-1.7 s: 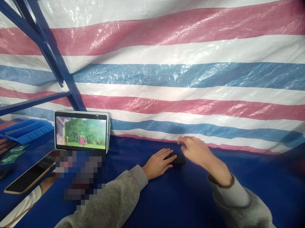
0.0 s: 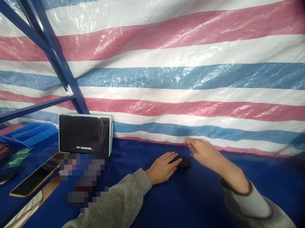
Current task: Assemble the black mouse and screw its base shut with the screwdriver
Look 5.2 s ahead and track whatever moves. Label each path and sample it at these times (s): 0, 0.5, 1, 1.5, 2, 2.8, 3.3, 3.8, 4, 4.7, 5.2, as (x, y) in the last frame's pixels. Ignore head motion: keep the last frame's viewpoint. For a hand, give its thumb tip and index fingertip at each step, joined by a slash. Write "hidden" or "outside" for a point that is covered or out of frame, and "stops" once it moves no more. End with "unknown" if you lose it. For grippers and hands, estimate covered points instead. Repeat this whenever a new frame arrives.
black mouse body: (183, 163) (183, 163) (182, 163) (181, 163) (182, 162) (181, 163) (192, 165) (190, 165) (188, 163) stops
small red and clear screwdriver: (192, 153) (191, 152) (190, 152) (190, 153) (190, 152) (189, 152) (200, 155) (199, 155) (197, 155) stops
left hand: (176, 169)/(182, 159) (176, 168)/(183, 160) (175, 168)/(182, 160) (175, 168)/(181, 160) (175, 168)/(182, 160) (175, 168)/(181, 160) (184, 171)/(190, 163) (183, 170)/(189, 162) (181, 168)/(187, 162) stops
right hand: (192, 145)/(184, 146) (192, 146)/(186, 146) (191, 146)/(183, 145) (190, 145)/(183, 144) (190, 145)/(186, 148) (191, 146)/(185, 147) (199, 146)/(193, 146) (200, 147)/(194, 149) (198, 147)/(192, 147) (196, 145)/(189, 141) (195, 147)/(189, 146)

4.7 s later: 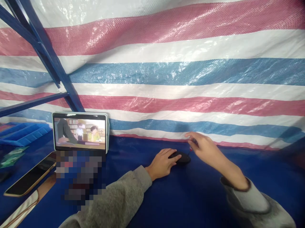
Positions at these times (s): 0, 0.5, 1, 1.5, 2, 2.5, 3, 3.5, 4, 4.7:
small red and clear screwdriver: (191, 149) (191, 150) (193, 150) (192, 149) (192, 148) (194, 147) (186, 162) (180, 182) (177, 180) (177, 180)
left hand: (176, 163)/(182, 157) (176, 164)/(182, 157) (178, 165)/(184, 158) (178, 164)/(183, 157) (178, 164)/(183, 157) (177, 164)/(183, 157) (176, 163)/(181, 152) (174, 155)/(176, 148) (172, 153)/(176, 150) (176, 171)/(176, 149)
right hand: (192, 141)/(185, 137) (191, 142)/(185, 142) (194, 142)/(187, 141) (192, 144)/(184, 142) (194, 142)/(185, 138) (196, 142)/(187, 137) (191, 158)/(184, 155) (192, 178)/(184, 178) (178, 164)/(176, 151) (181, 160)/(179, 152)

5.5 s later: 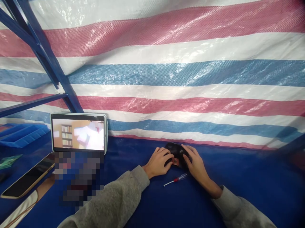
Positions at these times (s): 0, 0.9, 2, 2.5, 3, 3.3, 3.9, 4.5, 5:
green and brown circuit board: (175, 161) (179, 151) stops
left hand: (173, 163)/(175, 159) (175, 154)/(178, 149) (174, 155)/(178, 146) (177, 158)/(178, 145) stops
right hand: (185, 153)/(182, 145) (180, 155)/(181, 146) (185, 155)/(184, 148) (187, 154)/(186, 162) (185, 154)/(184, 161) (185, 154)/(186, 163) (185, 155)/(185, 162) (185, 155)/(186, 163) (186, 156)/(183, 149)

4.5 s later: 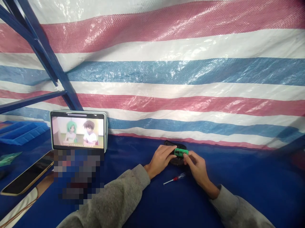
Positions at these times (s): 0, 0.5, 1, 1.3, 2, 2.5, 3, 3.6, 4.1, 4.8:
black mouse top shell: (175, 144) (175, 144) (175, 144) (175, 144) (174, 148) (175, 148) (175, 148) (179, 147) (179, 153) (177, 153)
green and brown circuit board: (181, 153) (180, 152) (179, 153) (180, 154) (175, 159) (176, 159) (175, 160) (175, 160) (175, 162) hidden
left hand: (176, 156)/(178, 147) (176, 156)/(177, 147) (174, 155)/(176, 147) (177, 160)/(177, 149) (172, 160)/(172, 156) (172, 159)/(173, 154) (172, 160)/(173, 156) (171, 157)/(174, 146) (171, 156)/(173, 145) (174, 160)/(174, 144)
right hand: (185, 154)/(185, 162) (186, 155)/(183, 148) (183, 157)/(181, 148) (183, 156)/(184, 166) (189, 154)/(184, 154) (188, 154)/(183, 155) (184, 155)/(182, 150) (187, 150)/(189, 151) (189, 150)/(188, 151) (180, 161)/(180, 148)

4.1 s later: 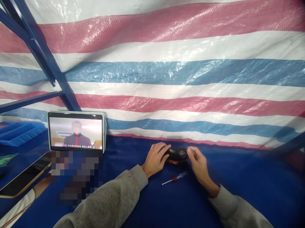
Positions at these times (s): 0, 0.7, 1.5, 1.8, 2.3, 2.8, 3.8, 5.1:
small red and clear screwdriver: (174, 179) (174, 179) (174, 179) (174, 179) (174, 179) (174, 179) (174, 179) (181, 147)
left hand: (169, 156)/(172, 145) (172, 160)/(173, 144) (173, 168)/(173, 145) (172, 167)/(173, 145) (173, 166)/(173, 146) (173, 166)/(173, 147) (174, 164)/(176, 152) (170, 154)/(171, 154)
right hand: (188, 150)/(187, 151) (179, 161)/(179, 148) (177, 163)/(175, 151) (178, 163)/(175, 151) (178, 162)/(174, 152) (178, 162)/(175, 152) (185, 154)/(181, 150) (184, 145)/(184, 147)

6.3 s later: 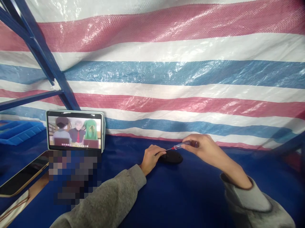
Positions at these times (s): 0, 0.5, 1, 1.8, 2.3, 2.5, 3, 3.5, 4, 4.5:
small red and clear screwdriver: (178, 146) (178, 146) (178, 145) (177, 145) (176, 143) (181, 143) (186, 145) stops
left hand: (167, 152)/(167, 152) (166, 151)/(167, 151) (164, 149)/(166, 148) (163, 149)/(165, 148) (165, 150)/(166, 149) (169, 155)/(170, 149) (172, 163)/(175, 155) stops
right hand: (182, 144)/(182, 146) (182, 144)/(182, 146) (182, 143)/(183, 145) (182, 142)/(182, 145) (178, 142)/(178, 143) (183, 136)/(185, 141) (184, 138)/(189, 145) stops

